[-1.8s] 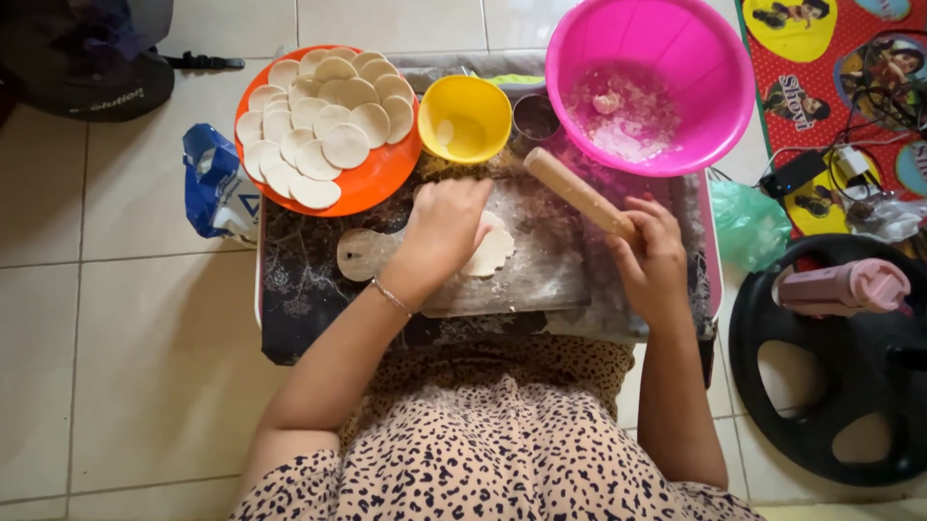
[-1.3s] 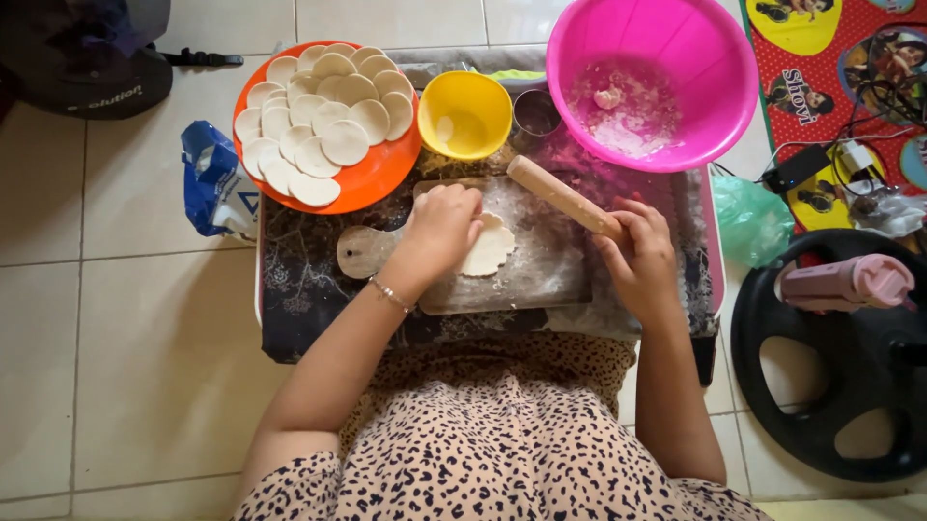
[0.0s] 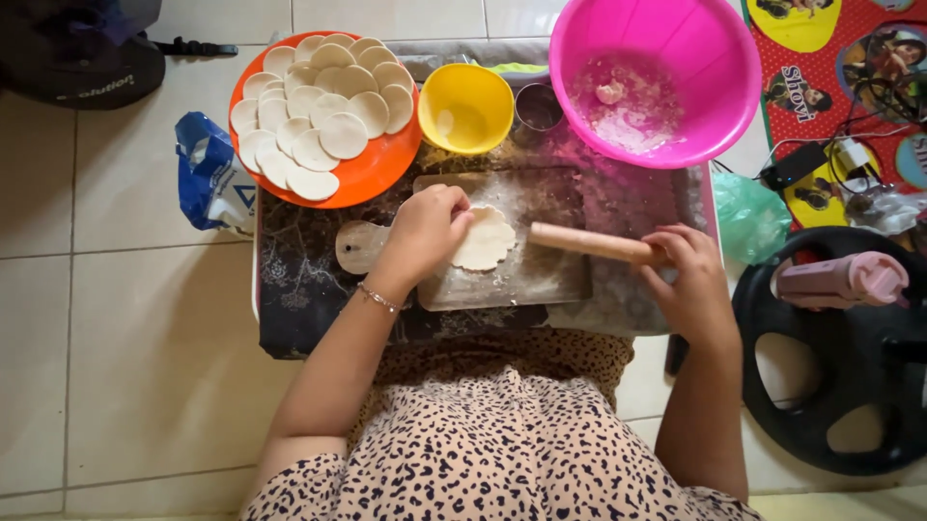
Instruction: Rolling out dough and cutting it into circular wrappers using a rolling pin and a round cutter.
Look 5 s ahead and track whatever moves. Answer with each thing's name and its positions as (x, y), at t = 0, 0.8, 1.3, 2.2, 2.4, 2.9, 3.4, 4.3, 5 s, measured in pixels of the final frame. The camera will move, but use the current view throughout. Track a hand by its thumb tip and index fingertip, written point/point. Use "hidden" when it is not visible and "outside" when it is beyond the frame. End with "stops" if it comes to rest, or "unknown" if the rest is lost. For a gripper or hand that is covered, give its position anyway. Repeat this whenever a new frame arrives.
wooden rolling pin: (600, 246) (600, 203) (599, 201) (598, 201) (598, 198) (606, 196) (507, 226) (505, 241) (507, 254)
piece of dough: (482, 237) (490, 242) (491, 240) (486, 256) (489, 265) (517, 201) (508, 229) stops
left hand: (471, 220)/(462, 214) (497, 242)/(479, 224) (494, 240)/(485, 222) (489, 245)/(470, 232) (484, 250)/(471, 245) (513, 207)/(512, 207) (506, 279)/(499, 265) (476, 214)/(447, 159) (481, 246)/(458, 191)
right hand: (639, 272)/(645, 242) (613, 249)/(636, 231) (613, 247)/(636, 229) (611, 245)/(637, 229) (611, 246)/(637, 231) (618, 242)/(644, 224) (547, 253)/(548, 222) (538, 224)/(557, 180) (539, 249)/(557, 204)

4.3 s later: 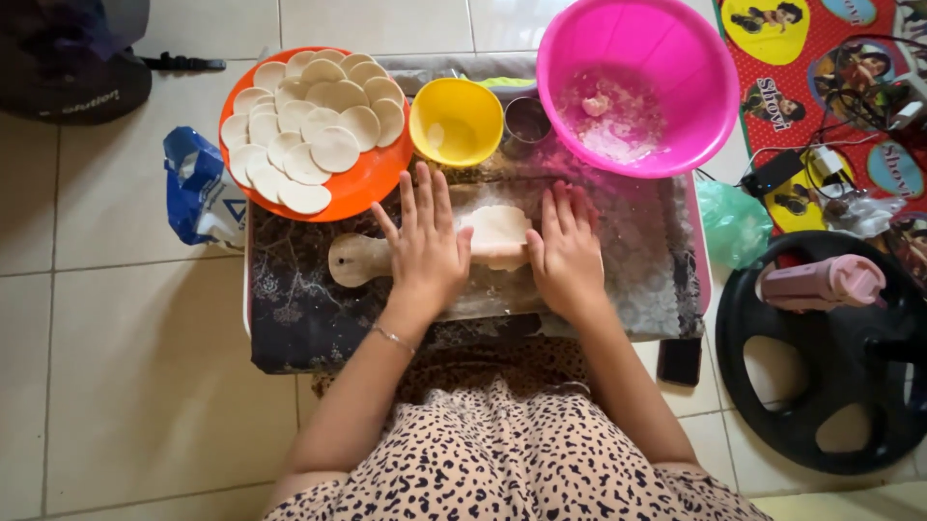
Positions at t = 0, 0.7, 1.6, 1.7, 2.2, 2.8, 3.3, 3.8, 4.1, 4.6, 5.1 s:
wooden rolling pin: (497, 252) (499, 265) (503, 263) (504, 251) (501, 233) (501, 253) (500, 224) (502, 266) (502, 267) (502, 231) (495, 281)
left hand: (469, 225)/(440, 171) (474, 256)/(451, 203) (475, 258)/(456, 200) (475, 240)/(456, 184) (471, 198)/(455, 138) (473, 246)/(459, 187) (473, 178)/(448, 119) (483, 259)/(467, 204) (483, 275)/(467, 221) (484, 195)/(457, 137) (476, 295)/(460, 255)
right hand: (529, 235)/(547, 192) (530, 259)/(547, 215) (532, 262)/(553, 213) (531, 244)/(555, 195) (527, 201)/(545, 159) (526, 245)/(550, 195) (520, 188)/(543, 151) (527, 261)/(546, 209) (527, 274)/(551, 221) (519, 197)/(546, 156) (526, 295)/(535, 257)

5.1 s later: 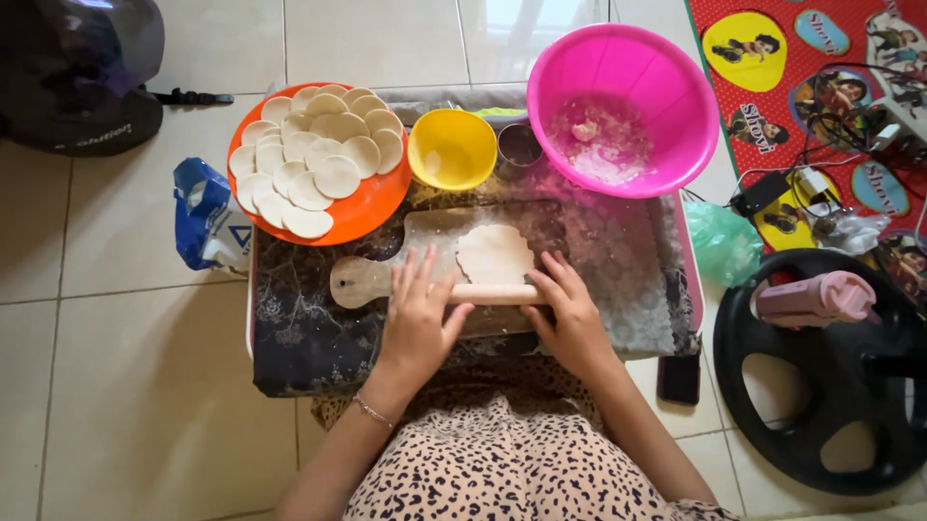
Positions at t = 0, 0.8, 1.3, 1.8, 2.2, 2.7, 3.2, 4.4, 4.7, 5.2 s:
wooden rolling pin: (491, 294) (498, 264) (493, 230) (495, 257) (491, 227) (492, 245) (490, 252) (498, 265) (496, 282) (387, 256)
left hand: (473, 307)/(458, 269) (481, 305)/(462, 257) (498, 270)/(457, 201) (508, 340)/(458, 259) (503, 279)/(453, 201) (505, 322)/(453, 238) (506, 334)/(454, 245) (502, 334)/(457, 251) (477, 329)/(464, 278) (385, 292)/(361, 290)
right hand: (522, 307)/(529, 270) (523, 303)/(543, 258) (513, 251)/(536, 200) (518, 305)/(537, 248) (511, 249)/(535, 197) (516, 285)/(536, 228) (514, 296)/(535, 238) (516, 289)/(545, 238) (529, 317)/(550, 268) (517, 183)/(523, 178)

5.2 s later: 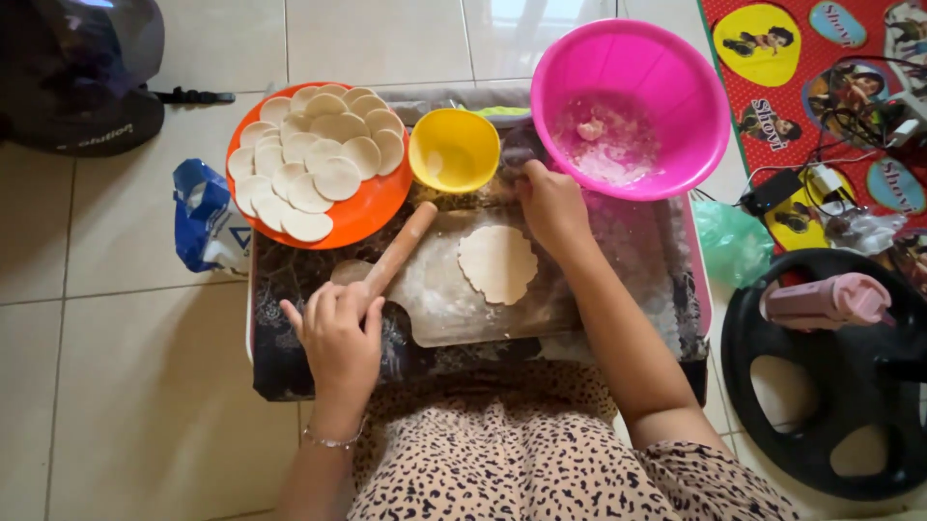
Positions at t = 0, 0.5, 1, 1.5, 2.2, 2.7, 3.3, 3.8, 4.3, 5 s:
piece of dough: (497, 263) (497, 263) (497, 263) (497, 263) (497, 263) (497, 263) (497, 263) (497, 263) (501, 268) (525, 279)
round metal cutter: (520, 153) (511, 249) (502, 253) (496, 254) (495, 250) (497, 248) (604, 241) (625, 266) stops
left hand: (386, 299)/(362, 297) (486, 299)/(474, 236) (506, 296)/(488, 230) (491, 319)/(464, 241) (498, 327)/(460, 247) (494, 322)/(461, 242) (476, 254)/(467, 223) (474, 253)/(465, 208) (475, 246)/(463, 207) (505, 281)/(494, 248)
right hand: (519, 187)/(525, 182) (515, 277)/(527, 269) (509, 282)/(521, 260) (469, 264)/(477, 239) (472, 244)/(482, 245) (477, 240)/(487, 241) (582, 233)/(589, 229) (541, 252)/(534, 237) (516, 258)/(511, 239) (557, 282)/(546, 274)

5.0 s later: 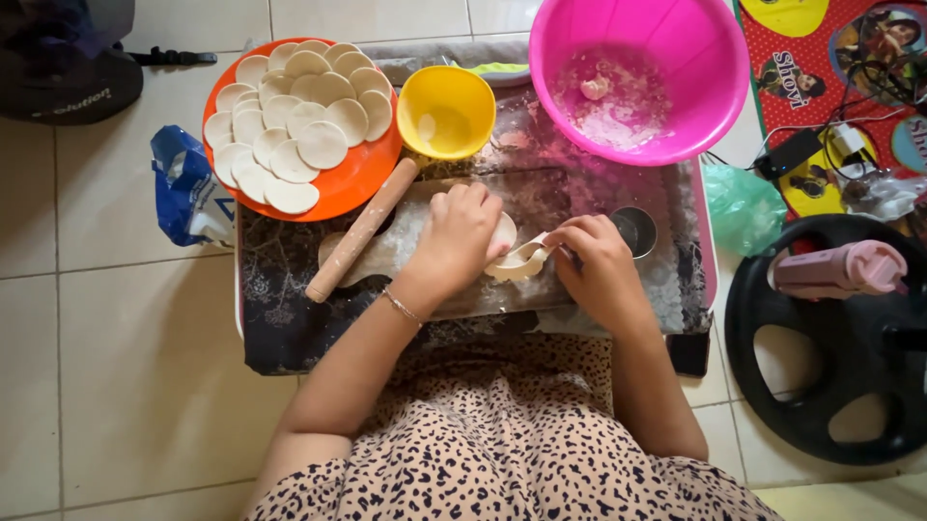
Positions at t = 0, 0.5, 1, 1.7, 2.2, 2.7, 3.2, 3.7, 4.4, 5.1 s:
piece of dough: (519, 262) (502, 269) (478, 275) (479, 265) (491, 260) (478, 217) (464, 197) (462, 206) (441, 187) (486, 183)
round dough wrapper: (501, 233) (488, 238) (413, 206) (370, 142) (356, 149) stops
left hand: (502, 251)/(491, 216) (484, 236)/(477, 229) (391, 187)/(393, 177) (371, 129)/(367, 117) (434, 163)/(431, 152) (478, 214)/(475, 200) (453, 127)/(494, 139) (454, 168)/(463, 158) (444, 169)/(448, 138) (460, 142)/(502, 138)
right hand: (557, 253)/(546, 244) (562, 253)/(551, 245) (554, 239)/(540, 226) (551, 240)/(548, 230) (523, 269)/(530, 217) (533, 211)/(528, 205) (472, 171)/(471, 165) (465, 233)/(456, 188) (483, 203)/(488, 168) (460, 220)/(468, 178)

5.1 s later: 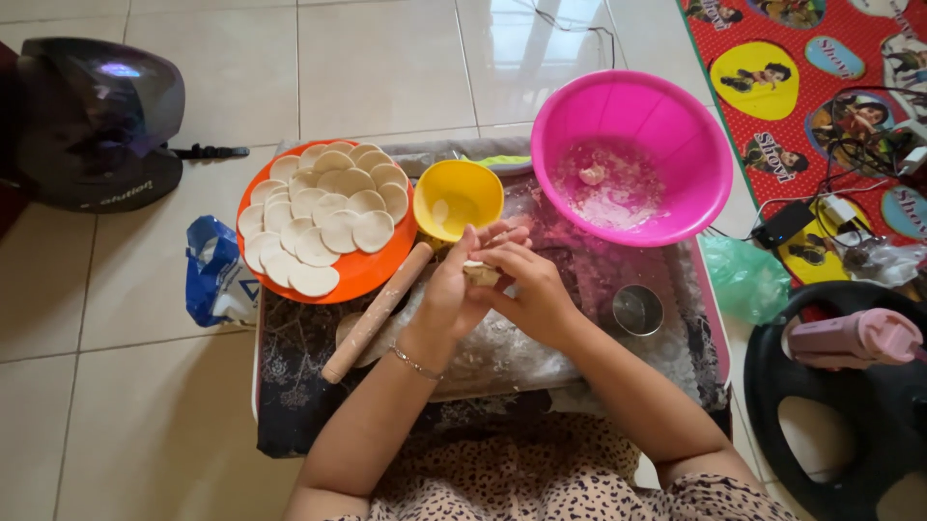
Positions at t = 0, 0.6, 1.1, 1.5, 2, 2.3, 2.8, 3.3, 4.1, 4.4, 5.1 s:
piece of dough: (481, 272) (488, 275) (496, 261) (494, 271) hidden hidden hidden (520, 255) (526, 248) (539, 250) hidden
left hand: (464, 223)/(502, 217) (483, 252)/(497, 250) (491, 265)/(492, 251) (488, 273)/(491, 259) (467, 248)/(489, 249) (464, 245)/(487, 247) (459, 242)/(480, 245) (423, 229)/(452, 229) (428, 231)/(458, 232) stops
right hand: (466, 293)/(472, 255) (484, 275)/(475, 256) (492, 288)/(498, 233) (483, 278)/(472, 245) (560, 204)/(560, 250) (577, 197)/(566, 253) (542, 251)/(542, 226) (518, 230)/(498, 236) (528, 215)/(502, 230) (549, 202)/(552, 259) (574, 201)/(556, 263)

